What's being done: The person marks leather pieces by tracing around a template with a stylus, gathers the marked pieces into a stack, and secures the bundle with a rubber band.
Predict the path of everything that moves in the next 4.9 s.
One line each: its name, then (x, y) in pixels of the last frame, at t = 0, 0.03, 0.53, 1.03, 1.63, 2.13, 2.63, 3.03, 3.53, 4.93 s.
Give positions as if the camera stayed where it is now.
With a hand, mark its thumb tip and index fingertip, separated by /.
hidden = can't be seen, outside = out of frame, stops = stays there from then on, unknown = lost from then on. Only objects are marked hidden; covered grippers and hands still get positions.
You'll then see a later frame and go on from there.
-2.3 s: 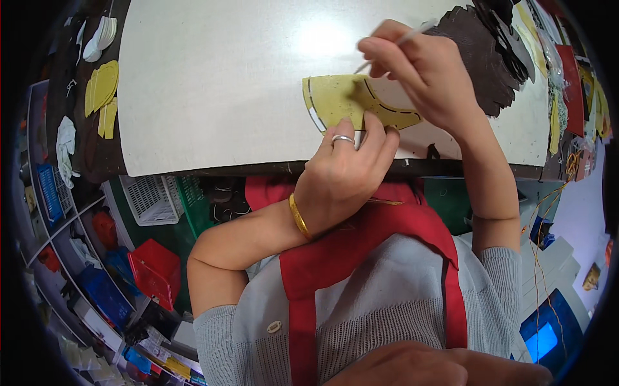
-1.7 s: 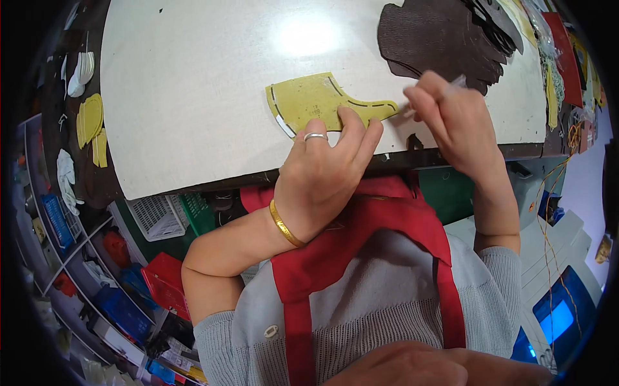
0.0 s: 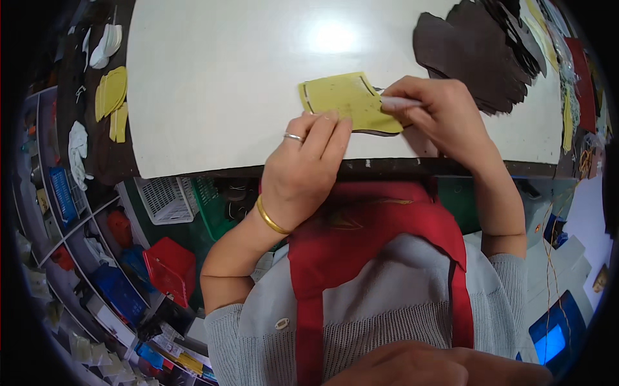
yellow template: (350, 101) (348, 100) (347, 101) (350, 104) (350, 104) (350, 104) (352, 87) (491, 33) (354, 105) (344, 103)
thin white stylus: (401, 101) (402, 95) (421, 126) (347, 103) (448, 97) (452, 121) (401, 97) (533, 83) (417, 107) (322, 74)
brown leather piece: (363, 130) (363, 130) hidden hidden hidden hidden hidden outside hidden hidden
left hand: (332, 142)/(342, 120) (332, 142)/(343, 119) (336, 142)/(377, 124) (374, 165)/(374, 140) (374, 149)/(396, 127) (370, 149)/(393, 126) (377, 118)/(382, 113) (307, 27)/(310, 19) (330, 143)/(336, 129) (378, 159)/(383, 134)
right hand: (393, 103)/(392, 94) (398, 101)/(397, 93) (421, 120)/(419, 110) (325, 115)/(330, 105) (425, 86)/(413, 93) (416, 117)/(429, 118) (409, 108)/(418, 99) (514, 74)/(509, 69) (401, 109)/(398, 102) (314, 88)/(321, 75)

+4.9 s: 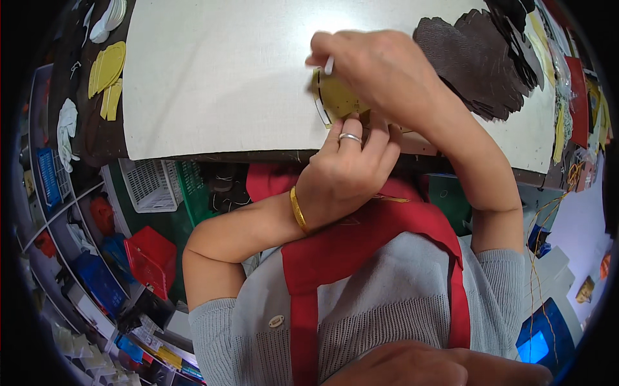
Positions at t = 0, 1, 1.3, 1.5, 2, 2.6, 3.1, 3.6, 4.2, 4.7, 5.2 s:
yellow template: (342, 98) (342, 98) (435, 49) (479, 46) (362, 96) (349, 99) stops
thin white stylus: (330, 65) (447, 69) (471, 74) (503, 78) (430, 111) (431, 98) (467, 105) (332, 63) (443, 103) (458, 99) (480, 97)
brown leather piece: hidden hidden (392, 30) outside hidden hidden hidden hidden hidden hidden hidden
brown leather piece: hidden hidden hidden hidden (314, 89) (372, 129) hidden hidden hidden hidden hidden
left hand: (375, 154)/(382, 129) (364, 137)/(387, 120) (378, 21)/(390, 9) outside (333, 137)/(342, 127) (324, 137)/(346, 112) (357, 151)/(379, 126) (383, 154)/(380, 128) (377, 144)/(397, 122) (370, 141)/(403, 124) (369, 137)/(403, 119)
right hand: (321, 77)/(329, 65) (412, 99)/(416, 97) (463, 86)/(464, 81) (501, 81)/(498, 78) (409, 103)/(405, 93) (418, 106)/(418, 97) (421, 90)/(430, 77) (319, 67)/(327, 57) (413, 101)/(425, 100) (435, 96)/(430, 91) (435, 99)/(437, 97)

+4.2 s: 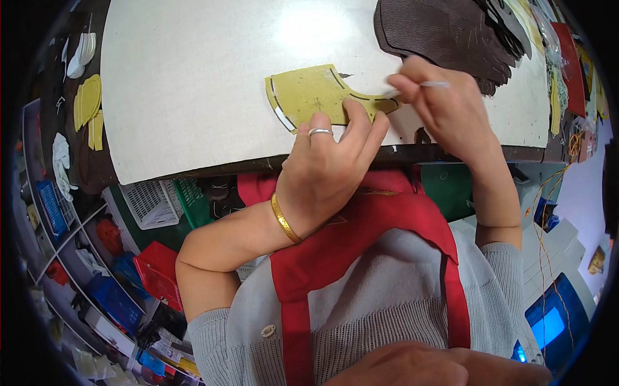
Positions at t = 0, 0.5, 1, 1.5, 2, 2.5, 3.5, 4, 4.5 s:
yellow template: (317, 96) (317, 96) (317, 96) (435, 27) (335, 82) (326, 99) (495, 86) (554, 95) (554, 95)
thin white stylus: (418, 87) (433, 81) (459, 76) (465, 47) (400, 78) (388, 93) (291, 103) (392, 62) hidden
brown leather piece: hidden hidden hidden hidden (317, 117) (341, 129) hidden hidden hidden
left hand: (352, 140)/(372, 114) (345, 137)/(379, 115) (344, 133)/(377, 110) outside (303, 136)/(308, 122) (304, 140)/(316, 112) (353, 160)/(357, 126) (352, 147)/(371, 119) (339, 142)/(371, 118)
right hand: (383, 90)/(399, 86) (404, 81)/(400, 76) (405, 84)/(410, 82) (467, 57)/(463, 52) (383, 83)/(379, 74) (375, 99)/(377, 86) (284, 107)/(285, 92) (345, 67)/(358, 66) (405, 88)/(412, 86)

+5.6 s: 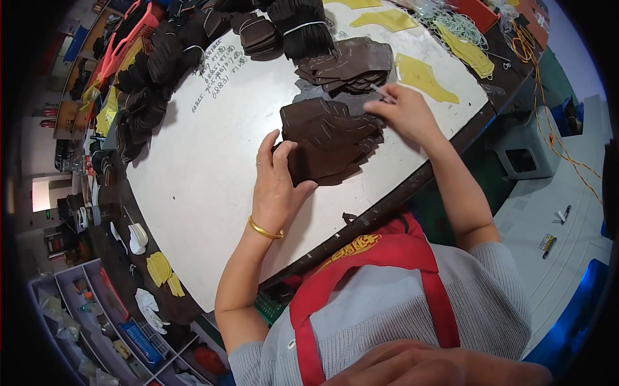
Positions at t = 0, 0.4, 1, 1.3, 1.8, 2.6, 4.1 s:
thin white stylus: (383, 94) (358, 119) (371, 121) (400, 108) (384, 25) hidden hidden
stack of brown leather pieces: (329, 140) (329, 152) (325, 200) (333, 198) (365, 175) (384, 162) (278, 111)
stack of brown and grey leather pieces: (345, 68) (345, 68) (345, 68) (345, 68) (345, 68) (345, 98) (340, 101)
left hand: (309, 184)/(294, 142) (305, 197)/(295, 140) (300, 206)/(307, 171) (306, 211)/(314, 179) (335, 188)/(341, 154) (353, 180)/(354, 137) (288, 123)/(252, 110)
right hand: (371, 104)/(379, 103) (358, 123)/(358, 126) (353, 110)/(335, 113) (402, 71)/(351, 77) (370, 29)/(366, 26) (351, 110)/(349, 85) (320, 96)/(339, 81)

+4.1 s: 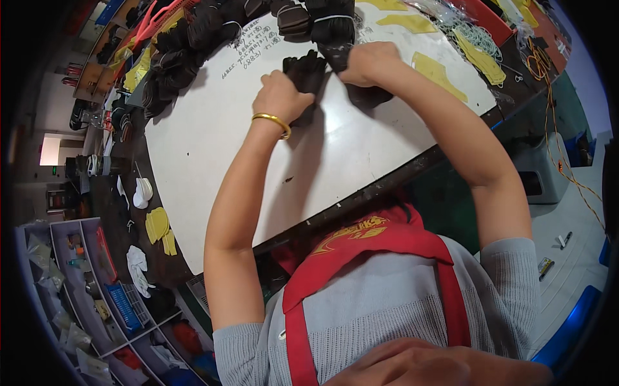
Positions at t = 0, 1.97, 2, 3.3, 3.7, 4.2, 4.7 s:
thin white stylus: hidden hidden hidden (503, 41) (500, 21) hidden hidden
stack of brown leather pieces: (303, 85) (341, 123) (342, 124) (310, 124) (307, 147) (307, 130) (299, 174)
left hand: (310, 97)/(279, 81) (346, 171)/(321, 89) (348, 170)/(320, 89) (298, 145)/(311, 115) (262, 156)/(297, 120) (244, 150)/(290, 112) (260, 191)/(302, 159)
right hand: (343, 77)/(361, 68) (340, 79)/(334, 86) (350, 74)/(339, 81) (486, 39)/(492, 42) (491, 26)/(491, 28) (343, 115)/(347, 118) (337, 132)/(335, 138)

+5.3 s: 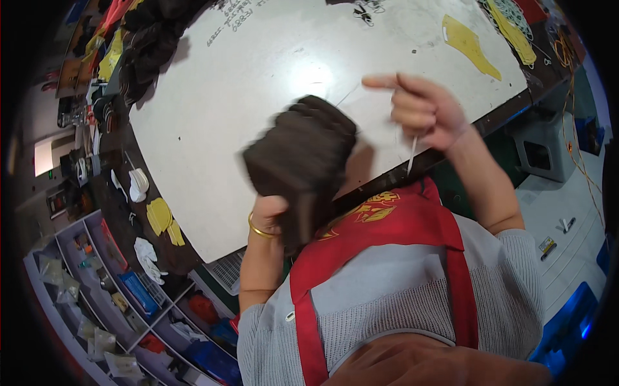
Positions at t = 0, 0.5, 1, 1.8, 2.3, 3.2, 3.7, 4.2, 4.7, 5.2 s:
thin white stylus: (413, 152) (400, 119) hidden hidden hidden (397, 143) hidden hidden hidden hidden
stack of brown leather pieces: (302, 164) (252, 205) (273, 186) (302, 166) (309, 163) (327, 169) (302, 167) (315, 171) (295, 159) (334, 173)
white rubber band: (348, 95) (318, 136) (343, 136) (307, 192) (315, 189) (322, 219) (305, 195) (312, 182) (325, 167) (335, 227)
white rubber band: hidden hidden hidden hidden hidden (378, 90) (312, 196) (316, 182) (328, 166) (337, 227)
left hand: (265, 209)/(291, 134) (236, 179)/(268, 136) (305, 186)/(308, 142) (248, 195)/(286, 149) (255, 191)/(289, 150) (312, 195)/(316, 125) (260, 193)/(289, 146) (285, 192)/(319, 149) (248, 196)/(302, 128) (287, 217)/(326, 140)
right hand: (390, 77)/(355, 90) (321, 92)/(327, 105) (339, 116)/(334, 126) (495, 24)/(495, 20) (525, 8)/(530, 13) (373, 82)/(365, 100) (373, 170)/(381, 151) (351, 192)/(357, 183) (387, 121)/(394, 124) (278, 99)/(312, 101)

